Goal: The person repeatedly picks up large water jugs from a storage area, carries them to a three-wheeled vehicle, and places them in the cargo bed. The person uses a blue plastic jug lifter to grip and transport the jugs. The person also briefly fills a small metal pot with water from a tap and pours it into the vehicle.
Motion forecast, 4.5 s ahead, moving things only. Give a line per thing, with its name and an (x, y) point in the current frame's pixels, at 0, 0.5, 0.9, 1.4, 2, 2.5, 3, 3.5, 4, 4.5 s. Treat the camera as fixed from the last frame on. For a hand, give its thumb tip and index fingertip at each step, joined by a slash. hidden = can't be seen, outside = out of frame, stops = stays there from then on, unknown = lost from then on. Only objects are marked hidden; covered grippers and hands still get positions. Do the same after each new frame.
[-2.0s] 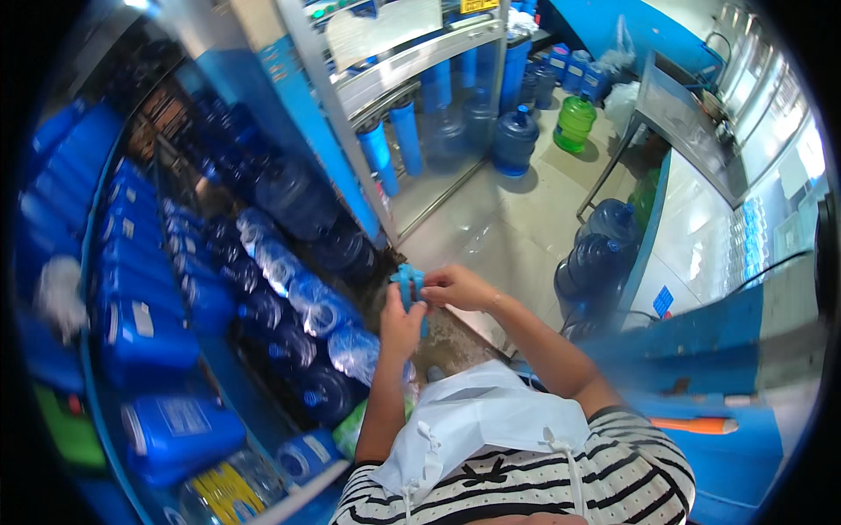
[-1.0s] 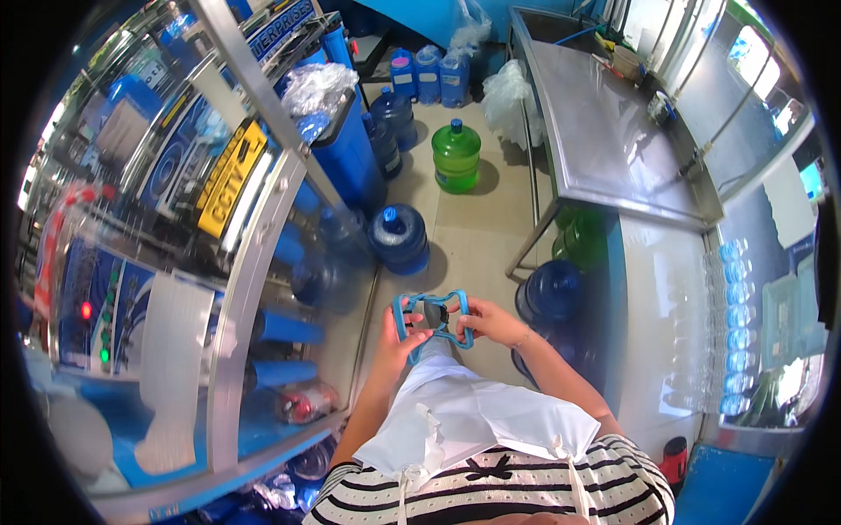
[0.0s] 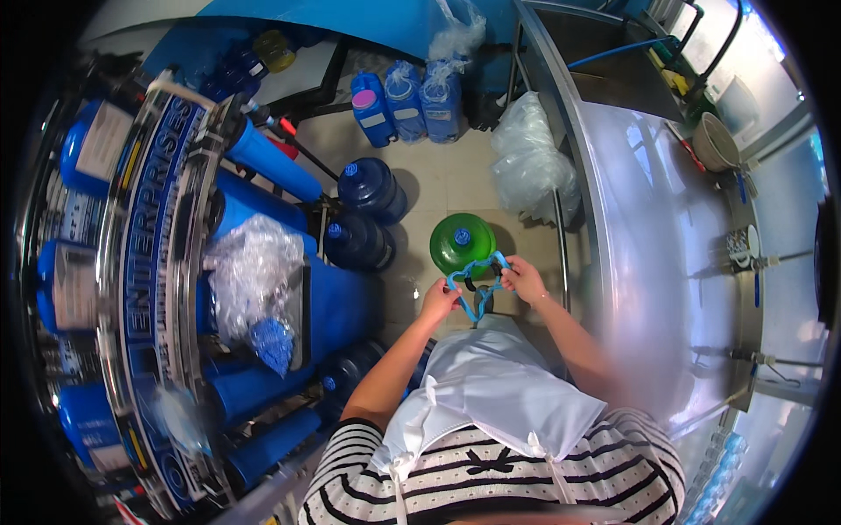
blue plastic jug lifter: (477, 282) (460, 245) (461, 242) (459, 246) (464, 269) (487, 325) (484, 454) outside outside outside
green water jug: (463, 245) (463, 245) (464, 247) (463, 250) (469, 264) (491, 312) (499, 431) (491, 503) outside outside
left hand: (461, 289)/(458, 288) (449, 246)/(442, 245) (448, 239)/(454, 231) (448, 244)/(456, 242) (448, 278)/(448, 276) (465, 321)/(467, 318) (481, 443)/(485, 441) outside/(499, 524) outside outside
right hand: (503, 273)/(501, 267) (472, 236)/(472, 234) (458, 252)/(464, 247) (452, 260)/(458, 259) (449, 284)/(453, 282) (460, 337)/(465, 337) (471, 436)/(474, 437) (499, 521)/(494, 517) outside outside

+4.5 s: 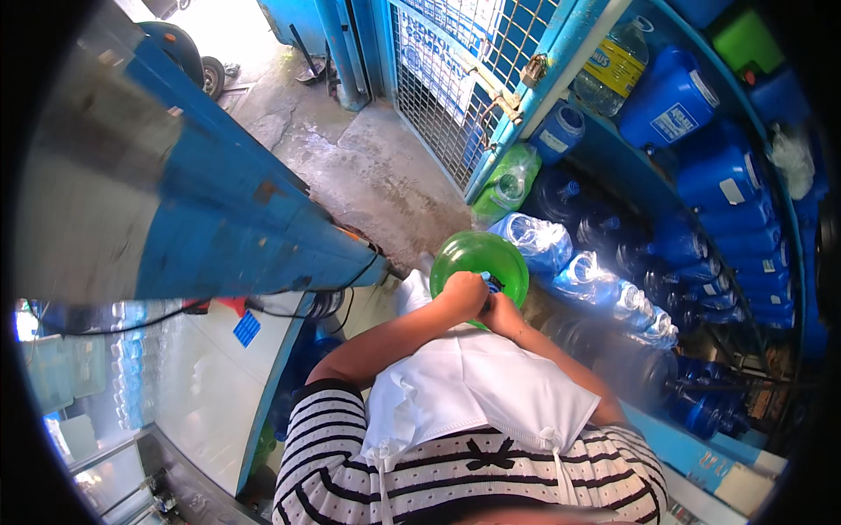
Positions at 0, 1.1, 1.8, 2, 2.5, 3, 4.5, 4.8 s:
blue plastic jug lifter: (489, 283) hidden hidden hidden (186, 122) (136, 204) (94, 307) (94, 313)
green water jug: (478, 272) (366, 91) (256, 70) (236, 79) (184, 137) (137, 215) (100, 317) (100, 321)
left hand: (472, 304)/(469, 301) (375, 95)/(374, 97) (268, 62)/(271, 64) (245, 70)/(246, 72) (190, 122)/(192, 124) (141, 195)/(143, 196) (94, 311)/(93, 311) (96, 317)/(93, 316)
right hand: (468, 313)/(476, 308) (378, 105)/(382, 104) (275, 69)/(274, 71) (255, 75)/(253, 77) (197, 121)/(197, 124) (146, 194)/(147, 198) (93, 312)/(94, 308) (95, 313)/(94, 310)

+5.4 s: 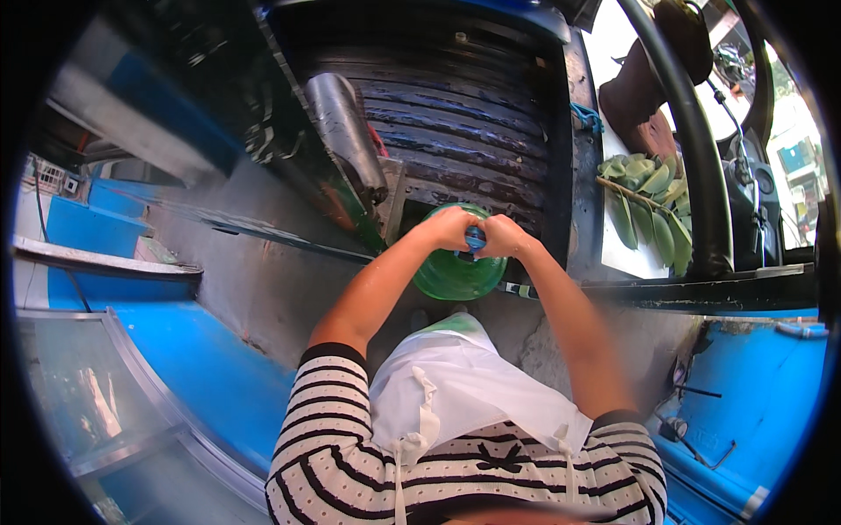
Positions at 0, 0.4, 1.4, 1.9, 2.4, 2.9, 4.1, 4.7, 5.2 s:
blue plastic jug lifter: (474, 239) (459, 281) (515, 136) (530, 92) (536, 100) (523, 107) (499, 80) outside outside
green water jug: (460, 256) (452, 268) (491, 157) (501, 145) (496, 142) (493, 147) (484, 128) (351, 31) (307, 28)
left hand: (468, 248)/(477, 232) (450, 300)/(445, 291) (512, 139)/(513, 130) (519, 90)/(519, 87) (527, 101)/(527, 96) (517, 111)/(519, 107) (496, 90)/(497, 89) outside outside
right hand: (483, 253)/(484, 241) (458, 304)/(462, 297) (523, 144)/(517, 133) (534, 93)/(524, 84) (536, 107)/(537, 102) (532, 118)/(534, 115) (505, 78)/(513, 85) outside outside

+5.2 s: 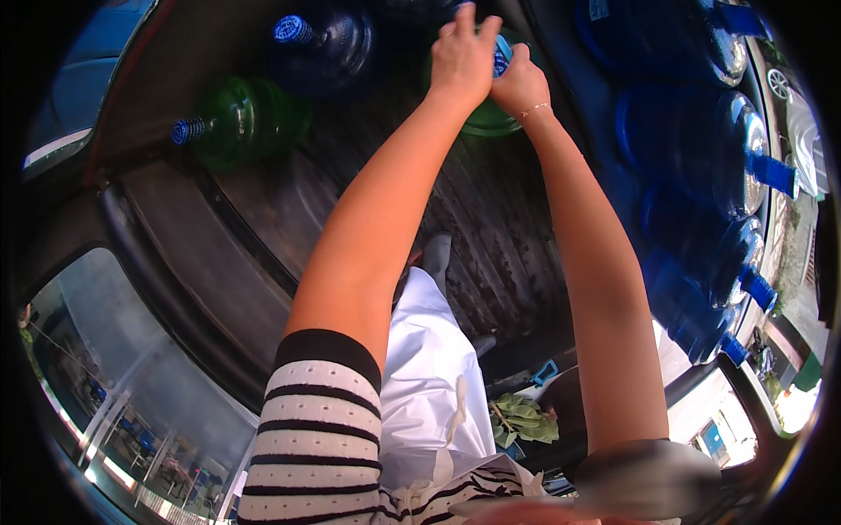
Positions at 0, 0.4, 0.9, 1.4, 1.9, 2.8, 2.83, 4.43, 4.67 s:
blue plastic jug lifter: (499, 58) (477, 76) (530, 341) (508, 421) (469, 421) (379, 428) (378, 428) (421, 487) (422, 498)
left hand: (487, 57)/(491, 27) (467, 157)/(437, 126) (485, 301)/(472, 263) (501, 440)/(504, 432) (450, 424)/(456, 418) (371, 425)/(376, 423) (369, 425)/(375, 423) (425, 485)/(426, 487) (426, 496)/(426, 498)
right hand: (484, 73)/(512, 55) (537, 9)/outside (608, 366)/(602, 347) (529, 426)/(527, 419) (474, 435)/(478, 430) (379, 435)/(383, 431) (379, 436)/(383, 432) (413, 488)/(412, 486) (418, 497)/(418, 497)

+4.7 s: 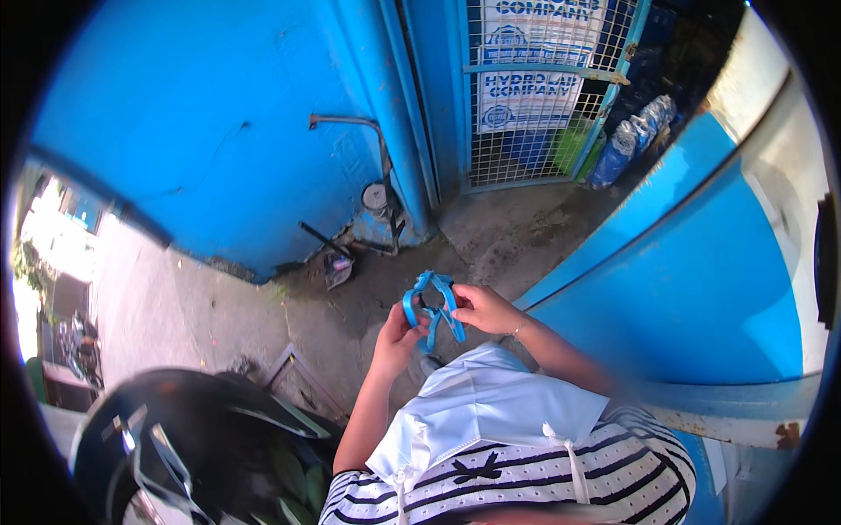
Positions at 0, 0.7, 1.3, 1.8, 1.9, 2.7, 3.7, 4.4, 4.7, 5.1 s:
blue plastic jug lifter: (434, 308) (484, 114) (615, 113) (692, 97) (698, 113) (778, 243) (803, 349) (796, 384) (797, 393) hidden
left hand: (420, 329)/(416, 300) (481, 121)/(481, 111) (608, 106)/(614, 110) (691, 102)/(692, 102) (699, 118)/(701, 121) (776, 238)/(776, 242) (804, 345)/(802, 348) (798, 381)/(796, 384) (799, 389)/(797, 393) unknown
right hand: (453, 316)/(450, 310) (490, 103)/(495, 112) (625, 121)/(622, 120) (694, 98)/(694, 100) (703, 115)/(702, 117) (771, 265)/(769, 267) unknown

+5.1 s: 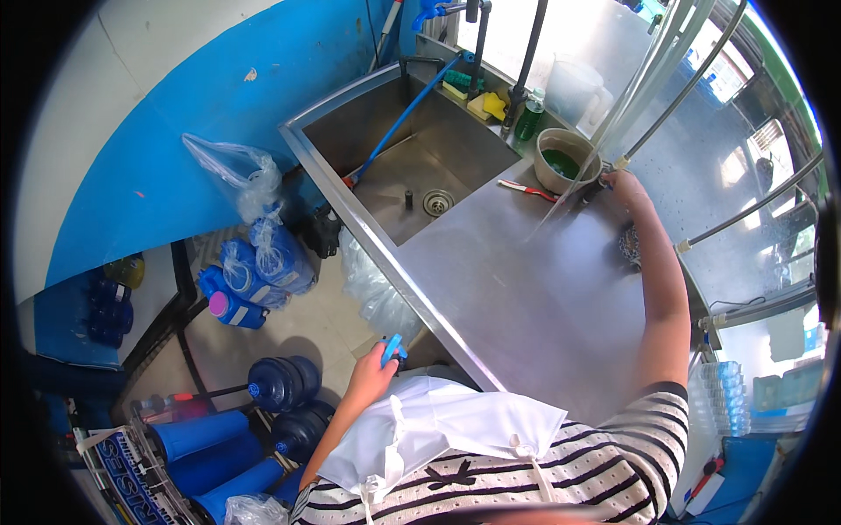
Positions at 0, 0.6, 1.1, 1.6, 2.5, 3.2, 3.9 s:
small beige pot with handle: (566, 161) (566, 161) (565, 161) (534, 178) (539, 224) stops
red and white toothbrush: (528, 190) (527, 192) (612, 243) stops
blue tap lever: (614, 179) (623, 193) (623, 193) (623, 193) (623, 193) (620, 172) (616, 182)
left hand: (395, 362)/(393, 352) (403, 359)/(401, 349) (399, 353)/(396, 343) (393, 359)/(392, 348) (393, 368)/(391, 355) (397, 371)/(395, 358) (392, 380)/(390, 369)
right hand: (614, 187)/(606, 179) (531, 205)/(529, 184) (573, 191)/(577, 178) (542, 211)/(546, 207) (587, 186)/(584, 171) (611, 178)/(612, 176) (616, 186)/(607, 173)

